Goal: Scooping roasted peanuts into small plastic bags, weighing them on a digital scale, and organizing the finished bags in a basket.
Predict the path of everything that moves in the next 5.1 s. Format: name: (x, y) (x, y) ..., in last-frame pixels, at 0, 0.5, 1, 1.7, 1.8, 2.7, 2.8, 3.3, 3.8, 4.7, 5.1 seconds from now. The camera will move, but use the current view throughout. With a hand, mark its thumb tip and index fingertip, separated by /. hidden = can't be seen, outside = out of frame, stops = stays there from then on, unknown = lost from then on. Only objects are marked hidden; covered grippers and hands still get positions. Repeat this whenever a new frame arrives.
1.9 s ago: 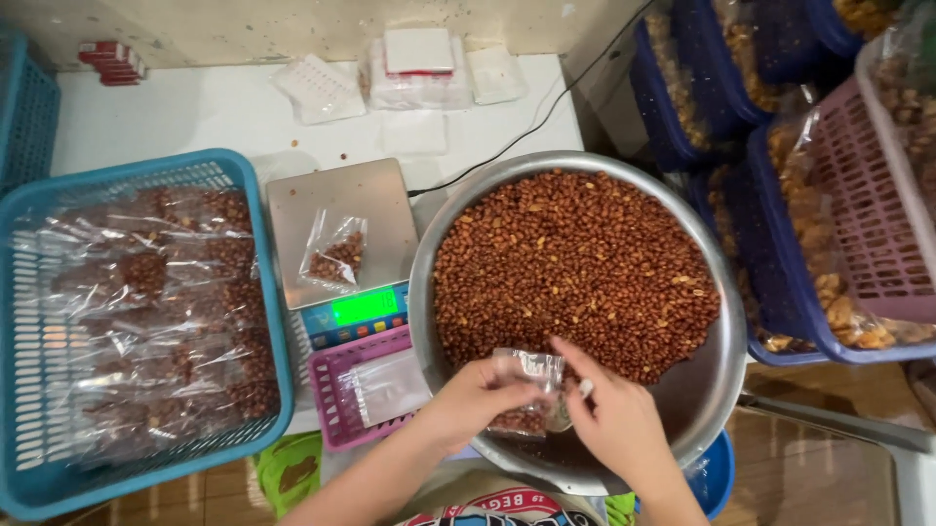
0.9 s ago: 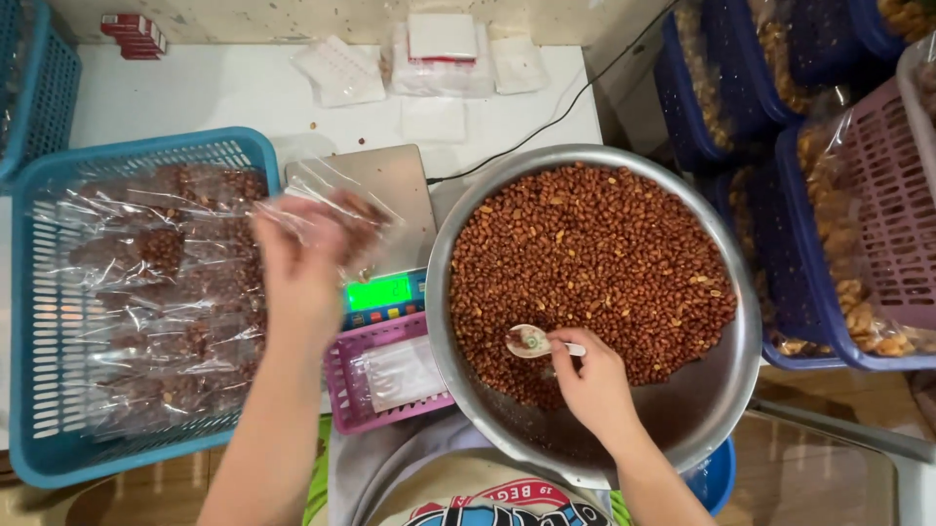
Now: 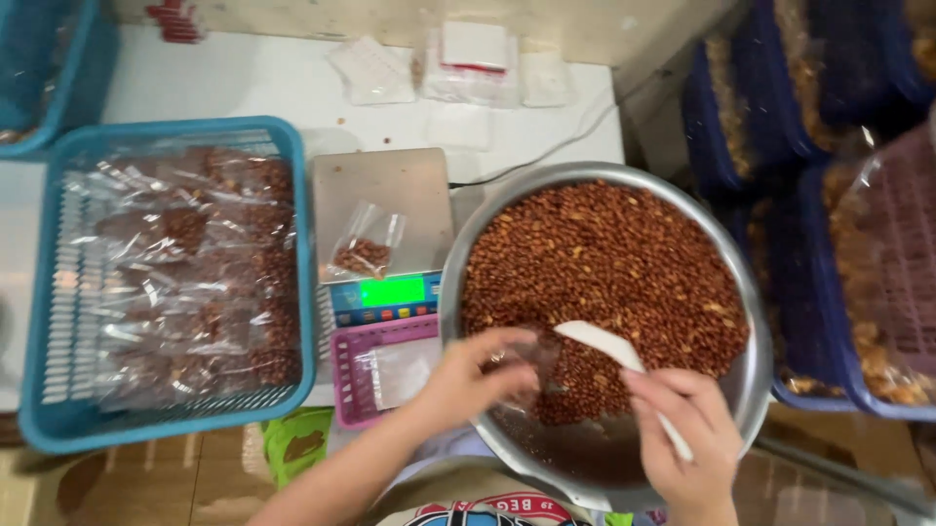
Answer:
white soup spoon: (622, 358) (607, 355) (582, 326) (553, 362) (539, 348) (617, 354) (601, 360) (658, 340) (600, 358) (561, 371) (547, 316)
small clear peanut bag: (529, 359) (351, 205) (379, 227) (379, 227) (379, 227) (379, 227) (379, 227) (379, 227) (294, 192) hidden hidden
small clear peanut bag: (367, 245) (367, 245) (136, 231) hidden hidden hidden hidden hidden hidden hidden hidden
small clear peanut bag: hidden hidden hidden hidden hidden (519, 359) (525, 365) (490, 277) (391, 241) stops
left hand: (531, 379)/(530, 332) (357, 199)/(346, 177) (191, 224)/(163, 211) (415, 356)/(414, 339) (411, 347)/(413, 342) (515, 347)/(507, 351) (530, 355)/(531, 357) (496, 279)/(505, 287) (291, 201)/(304, 187) (419, 353)/(422, 347) (401, 346)/(418, 342)
right hand: (635, 397)/(629, 376) (634, 381)/(626, 359) (606, 346)/(600, 322) (558, 341)/(564, 377) (545, 323)/(541, 345) (656, 354)/(632, 350) (633, 360)/(613, 350) (678, 379)/(669, 363) (625, 370)/(613, 360) (565, 352)/(570, 370) (557, 308)/(542, 309)

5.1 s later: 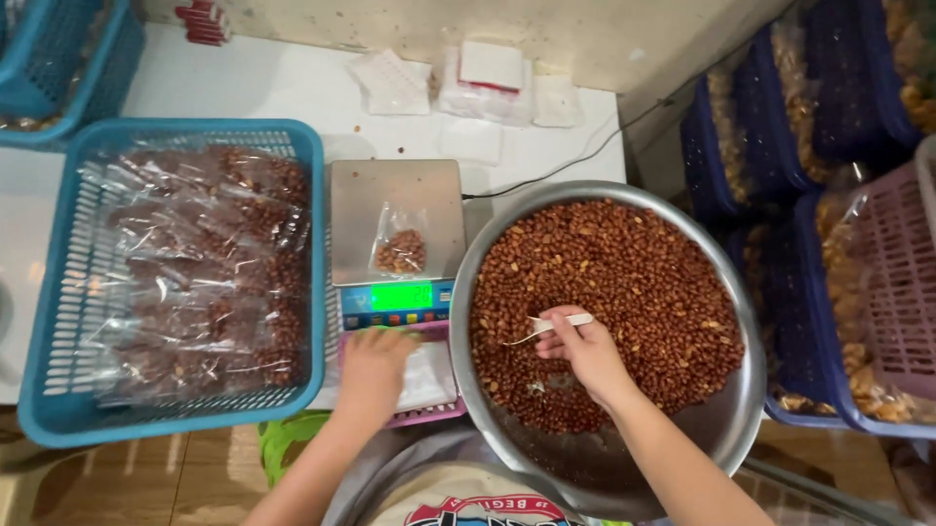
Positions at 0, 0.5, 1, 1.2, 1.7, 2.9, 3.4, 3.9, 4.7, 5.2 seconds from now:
white soup spoon: (547, 324) (617, 356) (602, 383) (658, 357) (580, 372) (584, 414) (592, 412) (558, 370) (539, 359) (634, 349)
small clear peanut bag: (399, 244) (399, 244) (399, 244) (399, 244) (368, 192) (542, 385) (546, 393) (383, 224) (396, 240) (396, 240)
small clear peanut bag: hidden (510, 364) (558, 377) (536, 344) (395, 250) (395, 250) (395, 250) (395, 250) (448, 274) (535, 355)
left hand: (401, 349)/(418, 346) (516, 363)/(521, 345) (576, 404)/(580, 356) (540, 327)/(547, 331) (375, 200)/(375, 185) (559, 379)/(566, 373) (563, 371)/(576, 376) (390, 208)/(384, 200) (444, 292)/(421, 249) (519, 387)/(532, 313)
right hand: (557, 316)/(542, 318) (654, 356)/(632, 352) (614, 408)/(596, 393) (671, 397)/(663, 381) (604, 392)/(593, 379) (589, 409)/(575, 376) (599, 404)/(592, 357) (567, 378)/(562, 367) (562, 358)/(549, 353) (666, 374)/(653, 352)

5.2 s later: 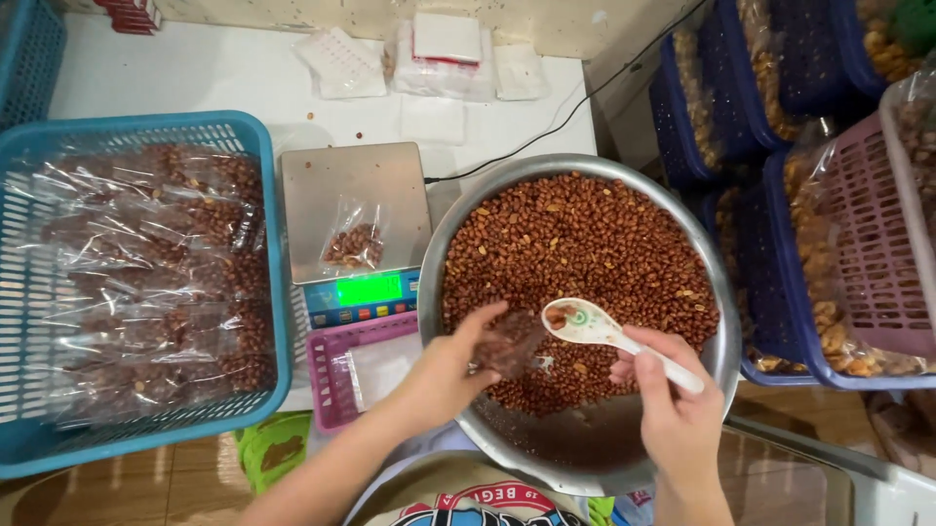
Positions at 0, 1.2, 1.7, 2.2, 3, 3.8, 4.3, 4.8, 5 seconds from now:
white soup spoon: (607, 332) (558, 331) (536, 339) (521, 311) (586, 343) (591, 350) (577, 337) (570, 330) (532, 349)
small clear peanut bag: (354, 238) (207, 218) hidden hidden hidden hidden hidden hidden hidden
small clear peanut bag: (509, 345) (355, 242) (355, 242) (355, 242) (355, 242) (355, 242) (78, 264) (50, 272) hidden
small clear peanut bag: hidden hidden hidden hidden (506, 367) (353, 220) (351, 227) stops
left hand: (494, 380)/(503, 302) (234, 228)/(217, 209) (369, 303)/(372, 312) (386, 353)/(390, 347) (513, 359)/(510, 361) (361, 216)/(365, 222) (83, 273)/(85, 246) (88, 266)/(60, 267) (322, 323)/(323, 320)
right hand: (639, 356)/(627, 334) (580, 343)/(573, 327) (543, 334)/(544, 339) (519, 301)/(510, 310) (620, 341)/(600, 337) (618, 374)/(607, 360) unknown

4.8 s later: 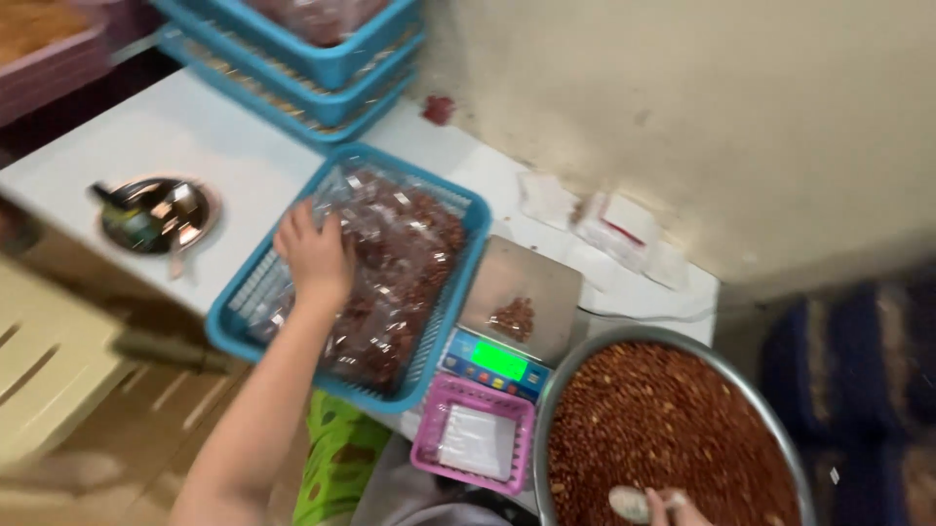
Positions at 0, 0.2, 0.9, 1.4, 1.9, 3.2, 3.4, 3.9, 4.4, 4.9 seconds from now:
white soup spoon: (641, 504) (606, 499) (609, 457) (668, 498) (695, 521) (639, 502) (643, 519) outside outside (659, 523)
small clear peanut bag: hidden hidden hidden (597, 464) (634, 498) (629, 426) (629, 471) (618, 487) (621, 490) (626, 465)
left hand: (348, 241)/(339, 234) (466, 368)/(466, 366) (478, 412)/(483, 412) (584, 449)/(581, 446) (634, 495)/(631, 470) (630, 409)/(628, 402) (636, 480)/(637, 438) (604, 493)/(636, 456) (631, 473)/(645, 473) (631, 430)/(635, 442)
right hand: (632, 496)/(643, 491) (616, 493)/(618, 505) (638, 457)/(620, 449) (704, 503)/(683, 495) (702, 516)/(686, 504) (657, 499)/(652, 499) (660, 509)/(657, 493) (647, 515)/(638, 496) (647, 515)/(642, 490) (680, 513)/(685, 486)

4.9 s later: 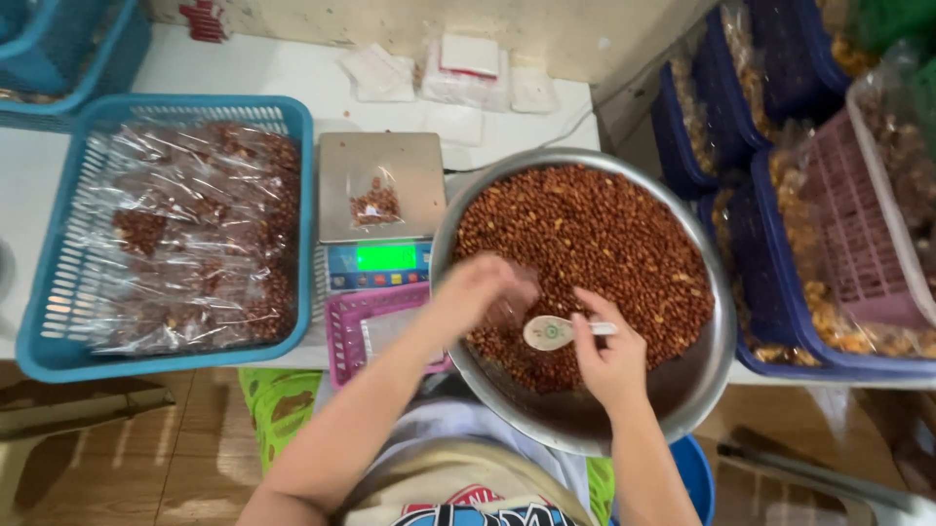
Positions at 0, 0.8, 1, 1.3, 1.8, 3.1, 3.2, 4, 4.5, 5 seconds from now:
white soup spoon: (563, 332) (562, 324) (551, 319) (574, 320) (538, 322) (588, 307) (575, 323) (554, 334) (537, 326) (523, 319)
small clear peanut bag: (374, 200) (185, 192) (137, 230) hidden hidden hidden hidden hidden hidden hidden
small clear peanut bag: (512, 297) (360, 210) (360, 210) (360, 210) (360, 210) (360, 210) (360, 210) (360, 210) (113, 240) hidden
small clear peanut bag: hidden hidden hidden hidden hidden (531, 331) (538, 341) (363, 194) (373, 222) (373, 222)
left hand: (507, 264)/(518, 272) (179, 192)/(183, 176) (145, 233)/(137, 238) (160, 242)/(135, 224) (393, 313)/(397, 304) (530, 316)/(530, 317) (547, 332)/(549, 327) (362, 183)/(354, 180) (166, 245)/(148, 235) (246, 228)/(228, 221)
right hand: (579, 314)/(574, 289) (571, 308)/(571, 300) (562, 310)/(562, 309) (571, 307)/(582, 314) (536, 300)/(546, 318) (615, 306)/(601, 305) (589, 331)/(576, 321) (578, 337)/(567, 331) unknown

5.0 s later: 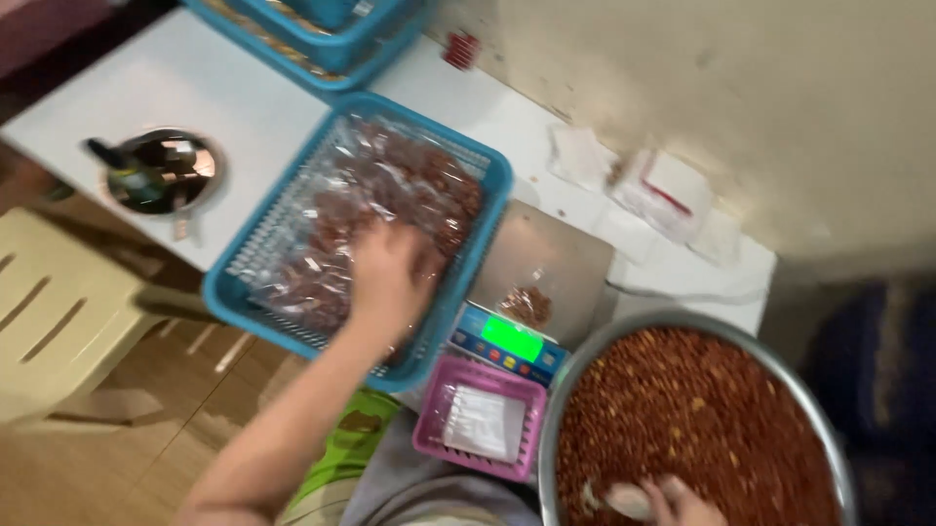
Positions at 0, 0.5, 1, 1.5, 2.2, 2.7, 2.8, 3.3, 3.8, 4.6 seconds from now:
white soup spoon: (625, 471) (608, 450) (651, 461) (704, 513) outside (602, 459) (601, 460) (667, 485) (754, 521) (668, 514)
small clear peanut bag: (526, 300) (526, 300) (526, 300) (526, 300) (526, 300) (556, 232) (584, 258) (587, 368) (628, 477) (569, 313)
small clear peanut bag: hidden hidden (553, 401) (655, 475) (632, 370) (562, 301) (562, 301) (562, 301) (562, 301) (605, 268)
left hand: (431, 260)/(421, 247) (496, 406)/(506, 394) (532, 390)/(539, 380) (635, 481)/(650, 461) (620, 366)/(617, 377) (555, 232)/(565, 219) (569, 241)/(574, 215) (607, 407)/(618, 340) (632, 497)/(647, 449) (591, 276)/(593, 247)

